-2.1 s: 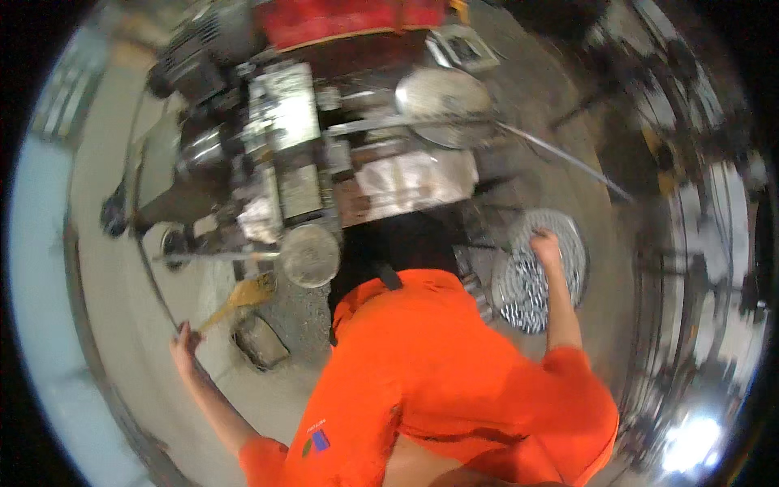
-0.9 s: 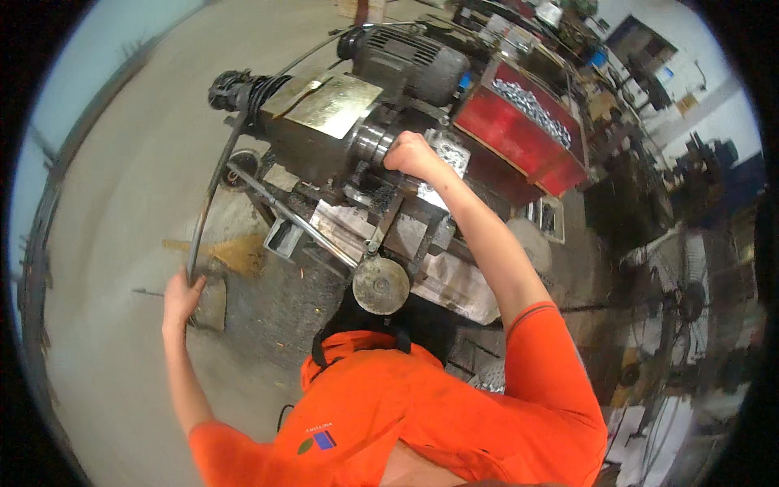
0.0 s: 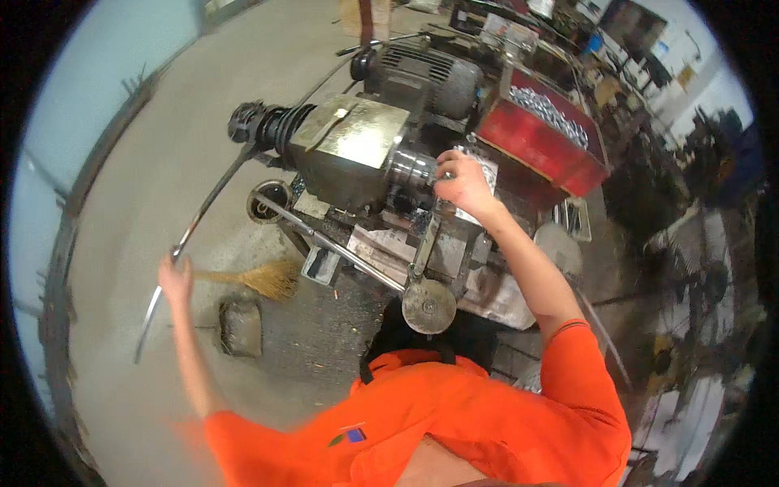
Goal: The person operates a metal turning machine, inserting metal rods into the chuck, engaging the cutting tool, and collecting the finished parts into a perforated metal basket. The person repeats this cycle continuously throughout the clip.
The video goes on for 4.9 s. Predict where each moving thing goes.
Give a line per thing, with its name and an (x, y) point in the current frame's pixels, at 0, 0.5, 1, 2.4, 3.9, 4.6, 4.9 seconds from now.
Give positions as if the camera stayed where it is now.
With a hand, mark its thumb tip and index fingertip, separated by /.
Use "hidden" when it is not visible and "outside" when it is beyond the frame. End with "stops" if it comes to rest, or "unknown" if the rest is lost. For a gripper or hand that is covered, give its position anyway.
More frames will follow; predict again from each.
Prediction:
long curved metal lever: (195, 225) (220, 235) (220, 235) (220, 235) (218, 216) (246, 248) (251, 224)
metal feed lever on large disc: (602, 331) (602, 331) (574, 345) (614, 334) stops
sliding steel tool block: (475, 183) (475, 183) (458, 186) (474, 187) stops
small shiny metal workpiece: (446, 175) (416, 178) (416, 178) (416, 178) hidden hidden hidden
left hand: (179, 260)/(172, 253) (297, 264)/(297, 257) (286, 212)/(283, 225) (309, 264)/(294, 253) (198, 270)/(187, 283) (247, 302)/(235, 304) (245, 274)/(242, 273)
right hand: (444, 187)/(443, 178) (580, 289)/(584, 275) (572, 373)/(577, 373) (540, 353)/(555, 336) (426, 195)/(429, 187) (460, 187)/(464, 182) (563, 158)/(567, 133)

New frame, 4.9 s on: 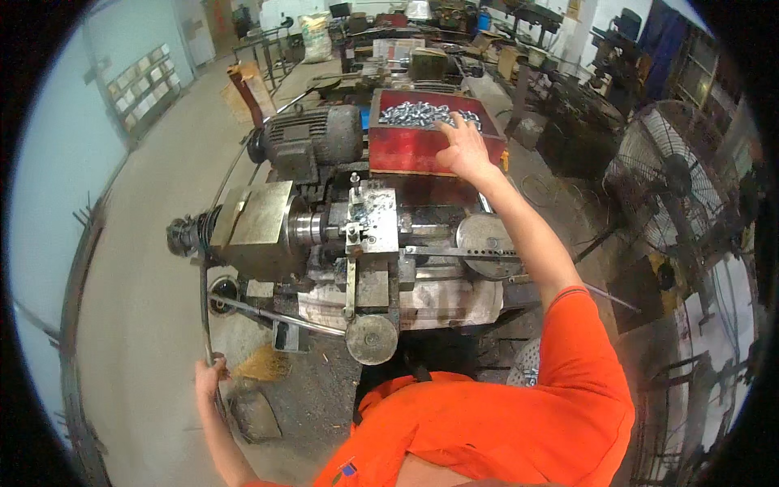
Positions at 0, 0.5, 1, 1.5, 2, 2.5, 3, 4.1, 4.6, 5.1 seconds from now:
long curved metal lever: (204, 319) (191, 330) (188, 325) (211, 318) (202, 378) (202, 378) (202, 378) (163, 333) (187, 332) (187, 332)
metal feed lever on large disc: (602, 293) (602, 293) (602, 293) (602, 293) (602, 293) (602, 293) (602, 293) (602, 293) (602, 293) (578, 289)
small shiny metal workpiece: hidden hidden hidden (528, 348) (389, 305) (378, 305) hidden hidden (332, 229) (332, 229)
left hand: (222, 362)/(221, 362) (202, 358)/(205, 358) (196, 351)/(196, 348) (220, 354)/(210, 344) (375, 303)/(391, 322) (378, 310)/(366, 321) (202, 342)/(200, 333) (168, 367)/(162, 360) (275, 345)/(268, 340) (235, 313)/(236, 319)
right hand: (440, 155)/(435, 130) (555, 320)/(557, 311) (529, 386)/(531, 379) (522, 356)/(522, 347) (408, 332)/(391, 319) (389, 339)/(378, 323) (347, 240)/(347, 231) (342, 239)/(339, 233) (497, 270)/(492, 257) (578, 305)/(585, 293)

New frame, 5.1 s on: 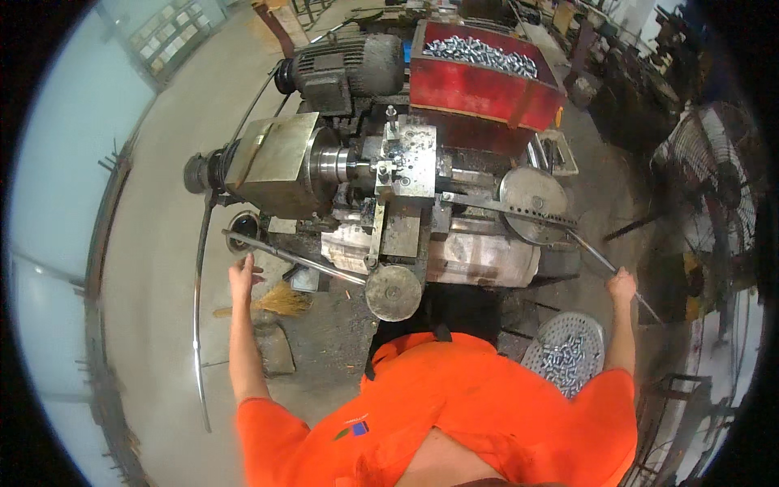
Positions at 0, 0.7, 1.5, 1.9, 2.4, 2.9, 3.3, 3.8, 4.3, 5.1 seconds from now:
long curved metal lever: (198, 274) (198, 274) (198, 274) (198, 274) (198, 274) (198, 290) (211, 288) (219, 265) (212, 269) (232, 231)
metal feed lever on large disc: (612, 269) (541, 308) (621, 266) stops
left hand: (251, 254)/(253, 259) (260, 239)/(265, 245) (272, 268)/(268, 268) (315, 278)/(304, 283) (293, 298)/(291, 296) (207, 316)/(203, 330) (231, 331)/(227, 340) (227, 296)/(227, 293) (213, 287)/(216, 292) (232, 280)/(222, 267)
right hand: (609, 284)/(618, 273) (528, 345)/(529, 336) (568, 285)/(586, 263) (523, 313)/(525, 300) (449, 202)/(442, 179) (356, 182)/(359, 171) (385, 156)/(388, 146) (523, 229)/(522, 206) (554, 365)/(557, 356) (538, 322)/(540, 317)

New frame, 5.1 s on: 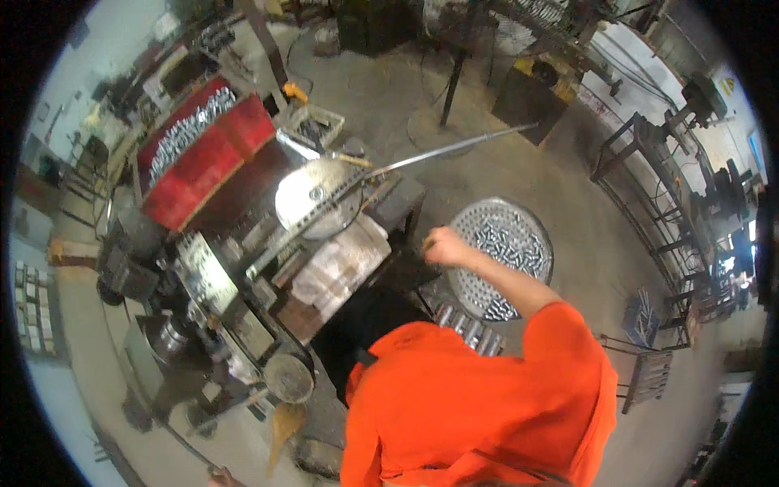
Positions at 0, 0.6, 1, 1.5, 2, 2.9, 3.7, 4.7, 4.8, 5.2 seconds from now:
long curved metal lever: (183, 441) outside outside outside (230, 486) (216, 485) stops
metal feed lever on large disc: (456, 146) (456, 146) (456, 146) (456, 146) (456, 146) (456, 146) (432, 224) (445, 150) (439, 155) (439, 155)
sliding steel tool block: (206, 273) (206, 273) (206, 273) (206, 273) (206, 273) (206, 273) (205, 286) (202, 286) stops
small shiny metal workpiece: (428, 243) (242, 367) (251, 365) hidden hidden (197, 315) stops
left hand: (223, 464)/(211, 462) (233, 375)/(243, 362) (245, 378)/(255, 384) outside outside (267, 419)/(260, 417) (212, 420)/(221, 420) (212, 425)/(223, 422) (228, 429)/(232, 427) (269, 401)/(270, 410)
right hand: (430, 260)/(428, 255) (270, 380)/(251, 379) (272, 389)/(258, 388) (196, 321)/(195, 314) (194, 317)/(195, 312) (343, 221)/(327, 213) (468, 246)/(467, 237) (439, 165)/(438, 136) (427, 187)/(423, 154) (425, 251)/(418, 237)

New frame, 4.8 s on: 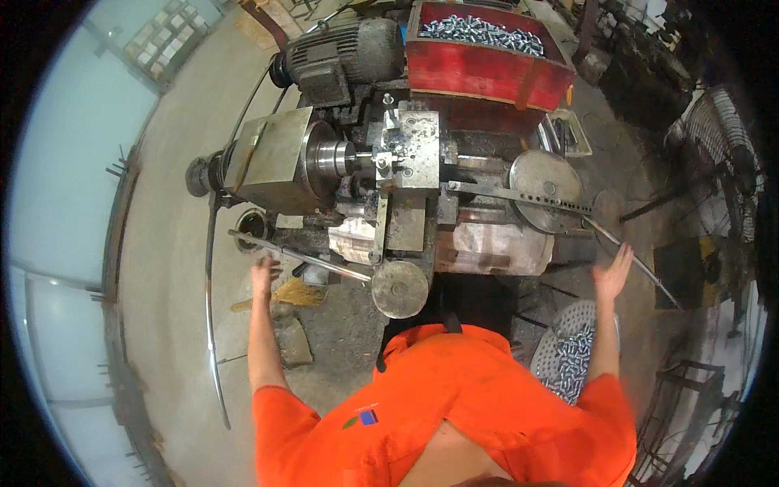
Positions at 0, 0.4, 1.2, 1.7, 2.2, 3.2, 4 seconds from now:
long curved metal lever: (208, 280) (208, 280) (208, 280) (229, 273) (217, 248) (237, 249) (237, 249)
small shiny metal workpiece: hidden hidden hidden hidden hidden (548, 268) (438, 230)
left hand: (273, 254)/(275, 256) (323, 267)/(315, 273) (199, 290)/(198, 294) (241, 313)/(243, 326) (230, 290)/(230, 290) (273, 269)/(269, 258) (424, 244)/(424, 261)
right hand: (602, 267)/(623, 244) (559, 304)/(563, 289) (367, 174)/(367, 163) (390, 140)/(394, 128) (591, 234)/(594, 216) (561, 298)/(557, 280) (442, 288)/(428, 263)

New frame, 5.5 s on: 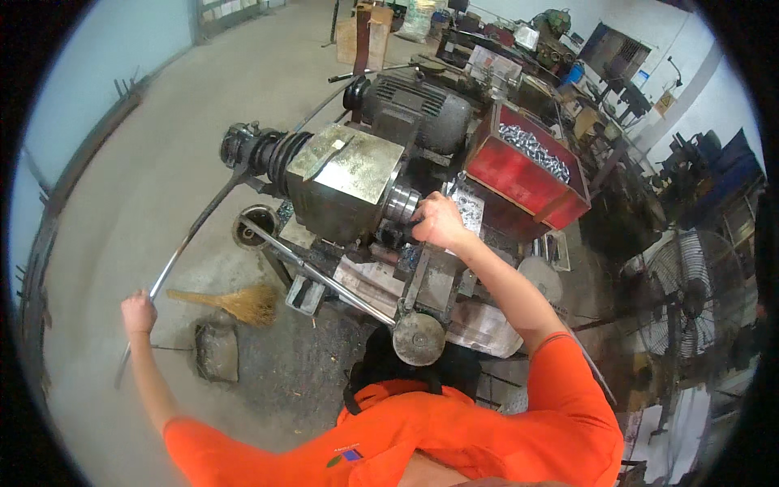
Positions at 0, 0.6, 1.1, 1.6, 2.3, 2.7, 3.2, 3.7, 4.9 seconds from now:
long curved metal lever: (180, 250) (190, 255) (190, 255) (190, 255) (190, 255) (190, 255) (190, 255) (190, 255) (221, 269)
metal feed lever on large disc: (593, 365) (593, 365) (583, 354) (527, 376) (588, 354) (595, 355) stops
small shiny metal workpiece: hidden (393, 208) (393, 208) (393, 208) (393, 208) (393, 208) (393, 208) hidden (483, 162)
left hand: (146, 304)/(145, 300) (285, 297)/(280, 289) (256, 255)/(251, 258) (278, 241)/(282, 252) (284, 239)/(286, 253) (298, 292)/(281, 284) (297, 298)/(285, 292) (173, 279)/(164, 281) (224, 317)/(215, 318)
right hand: (422, 231)/(416, 221) (539, 316)/(539, 300) (576, 367)/(582, 360) (506, 409)/(506, 404) (578, 356)/(593, 347) (517, 381)/(530, 366) (536, 324)/(541, 310) (409, 222)/(410, 211) (491, 187)/(496, 177)

